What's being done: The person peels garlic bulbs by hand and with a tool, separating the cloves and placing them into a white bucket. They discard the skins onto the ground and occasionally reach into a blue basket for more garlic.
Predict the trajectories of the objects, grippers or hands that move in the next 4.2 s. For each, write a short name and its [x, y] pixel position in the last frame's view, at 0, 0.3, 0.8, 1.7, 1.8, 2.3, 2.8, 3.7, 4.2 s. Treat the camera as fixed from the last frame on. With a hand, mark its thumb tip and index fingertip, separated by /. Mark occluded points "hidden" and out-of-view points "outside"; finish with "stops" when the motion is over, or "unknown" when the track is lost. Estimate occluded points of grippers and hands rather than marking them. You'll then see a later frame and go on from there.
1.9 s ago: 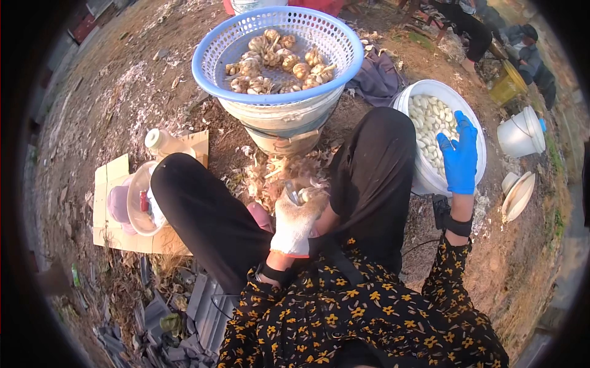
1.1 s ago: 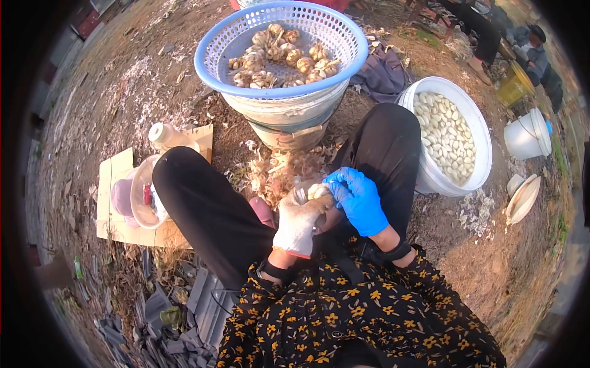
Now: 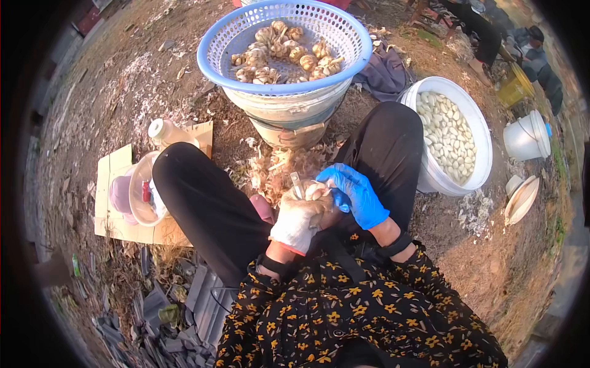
small metal peeling knife: [298, 187] [305, 190] [294, 187] [291, 188] [289, 186] [263, 185] [280, 190] [294, 188] [296, 190]
garlic bulb: [315, 191] [315, 198] [311, 189] [306, 190] [304, 189] [283, 186] [296, 191] [300, 195] [304, 197]
left hand: [319, 199]/[320, 190] [330, 212]/[328, 201] [315, 199]/[312, 187] [319, 193]/[316, 187] [311, 186]/[315, 186] [295, 188]/[291, 177] [308, 192]/[306, 177] [318, 209]/[316, 198] [319, 209]/[320, 205]
right hand: [331, 180]/[325, 183] [326, 188]/[326, 184] [337, 173]/[331, 180] [321, 182]/[321, 187] [323, 179]/[320, 186] [455, 139]/[452, 127] [310, 196]/[306, 175] [303, 192]/[307, 190] [307, 195]/[308, 194]

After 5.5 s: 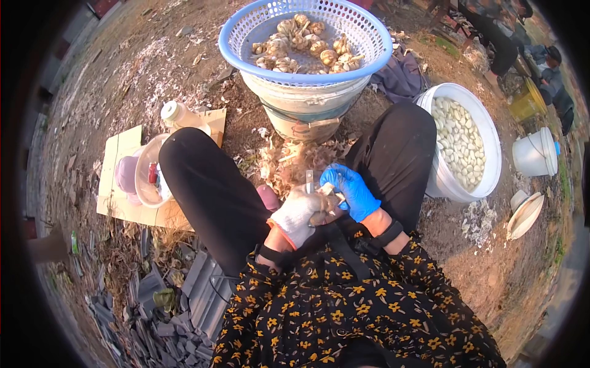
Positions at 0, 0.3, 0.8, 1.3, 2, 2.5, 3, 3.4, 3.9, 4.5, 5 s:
small metal peeling knife: [310, 182] [306, 182] [309, 180] [308, 180] [270, 163] [278, 173] [289, 184] [286, 184] [309, 174] [301, 177] [300, 177]
garlic cloves: hidden hidden hidden [335, 178] [350, 172] [335, 173] [338, 166] [337, 169] [337, 180] [330, 180] [327, 179]
left hand: [332, 202]/[332, 195] [323, 203]/[327, 193] [335, 195]/[334, 190] [328, 195]/[331, 191] [284, 161]/[265, 149] [288, 158]/[294, 165] [270, 145]/[295, 156] [266, 146]/[297, 158] [298, 162]/[300, 156] [320, 176]/[317, 171] [303, 171]/[303, 172]
right hand: [329, 174]/[323, 174] [318, 190]/[316, 187] [334, 176]/[331, 175] [321, 185]/[323, 178] [354, 158]/[340, 161] [336, 162]/[323, 163] [343, 161]/[328, 157] [340, 167]/[329, 163] [321, 185]/[324, 174] [329, 183]/[328, 173] [323, 183]/[322, 175]

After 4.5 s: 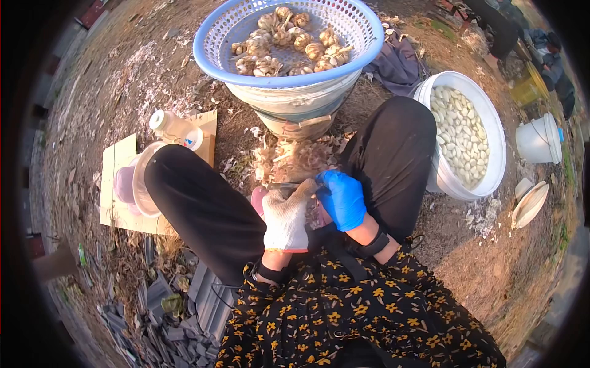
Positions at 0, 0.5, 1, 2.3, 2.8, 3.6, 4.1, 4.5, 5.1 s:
small metal peeling knife: [290, 186] [290, 184] [289, 183] [287, 177] [289, 176] [290, 190] [290, 180] [285, 184] [313, 191]
garlic cloves: [322, 186] [319, 186] [327, 179] [338, 174] [339, 179] [340, 186] [338, 188] [339, 190] [335, 193]
left hand: [309, 184]/[307, 178] [293, 178]/[293, 178] [296, 178]/[296, 178] [291, 174]/[291, 171] [291, 171]/[292, 167] [311, 190]/[307, 173] [296, 172]/[295, 170] [302, 180]/[301, 176] [328, 195]/[331, 188]
right hand: [321, 188]/[319, 179] [315, 190]/[313, 181] [329, 172]/[325, 169] [340, 169]/[327, 165] [488, 134]/[484, 122] [341, 199]/[329, 156] [332, 198]/[318, 177] [340, 185]/[325, 171] [337, 183]/[320, 170]

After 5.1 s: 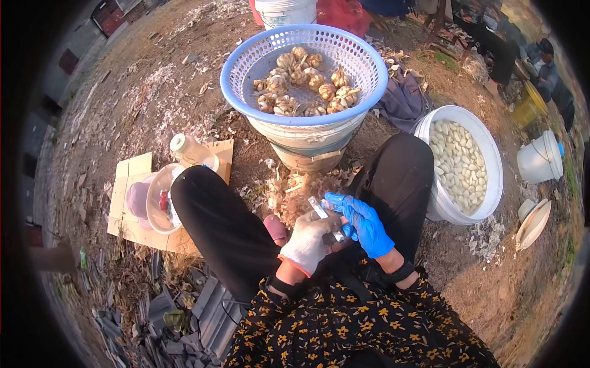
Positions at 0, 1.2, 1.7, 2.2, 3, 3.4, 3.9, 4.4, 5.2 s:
small metal peeling knife: [324, 217] [320, 215] [304, 206] [309, 208] [309, 212] [311, 210] [303, 203] [306, 207] [290, 207]
garlic cloves: [344, 219] [340, 208] [343, 208] [338, 210] [329, 218] [330, 213] [334, 204] [338, 205] [337, 209]
left hand: [338, 221]/[340, 215] [322, 207]/[326, 201] [307, 197]/[308, 194] [315, 210]/[311, 197] [312, 213]/[313, 210] [311, 212]/[312, 205] [312, 206]/[309, 195] [319, 214]/[315, 202] [306, 206]/[299, 197]
right hand: [345, 210]/[331, 199] [335, 213]/[332, 201] [338, 214]/[336, 205] [335, 210]/[339, 205] [333, 222]/[332, 212] [338, 213]/[334, 209] [337, 206]/[332, 198] [343, 202]/[336, 204] [344, 203]/[332, 204]

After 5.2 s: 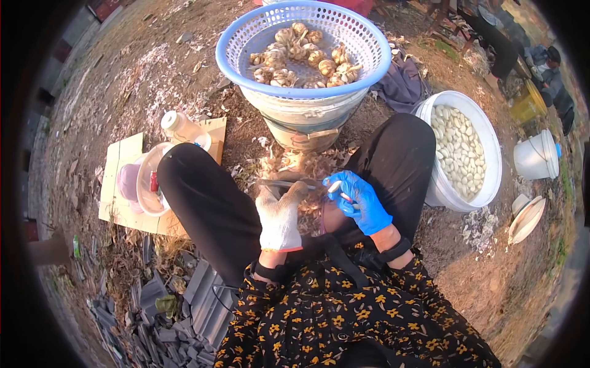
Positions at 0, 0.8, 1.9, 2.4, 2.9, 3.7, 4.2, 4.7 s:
small metal peeling knife: [286, 184] [299, 185] [295, 184] [278, 183] [286, 186] [304, 191] [305, 191] [276, 181]
garlic cloves: [336, 188] [331, 197] hidden [342, 185] [340, 184] [335, 193] [333, 199] [333, 198]
left hand: [302, 183]/[295, 174] [312, 187]/[308, 179] [303, 182]/[298, 173] [282, 178]/[276, 169] [300, 185]/[293, 173] [318, 200]/[315, 185] [317, 191]/[315, 185] [286, 179]/[282, 173]
right hand: [343, 181]/[330, 182] [335, 193]/[326, 175] [478, 155]/[470, 139] [343, 182]/[332, 169] [345, 177]/[336, 172] [338, 185]/[331, 172] [337, 190]/[329, 171] [331, 186]/[324, 178]

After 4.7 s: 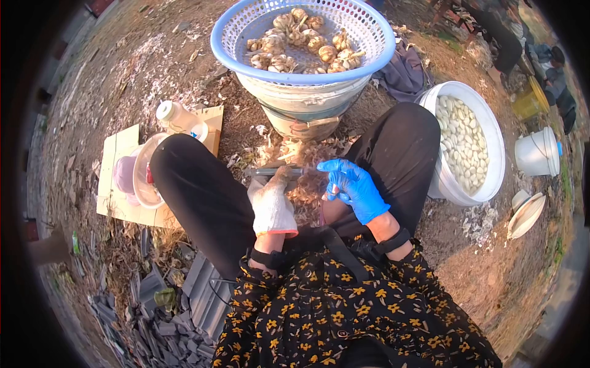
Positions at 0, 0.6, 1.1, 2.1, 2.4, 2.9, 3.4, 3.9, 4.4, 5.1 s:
small metal peeling knife: [274, 171] [290, 175] [304, 179] [288, 172] [287, 173] [299, 177] [293, 175] [275, 170] [282, 170] [272, 175]
garlic cloves: [334, 190] [333, 179] [336, 185] [334, 169] [338, 167] [336, 170] [324, 177] [328, 185] [497, 148] [358, 187]
left hand: [285, 169]/[280, 163] [324, 200]/[330, 185] [312, 176]/[308, 170] [295, 174]/[292, 165] [295, 172]/[292, 164] [315, 182]/[311, 168] [305, 174]/[302, 167] [278, 166]/[279, 163] [281, 168]/[282, 165] [279, 170]/[277, 165]
right hand: [331, 177]/[324, 168] [331, 167]/[329, 173] [338, 168]/[330, 182] [333, 174]/[327, 162] [343, 165]/[337, 161] [339, 169]/[333, 167] [329, 174]/[323, 168] [328, 181]/[319, 172] [493, 135]/[498, 125] [380, 157]/[348, 143]

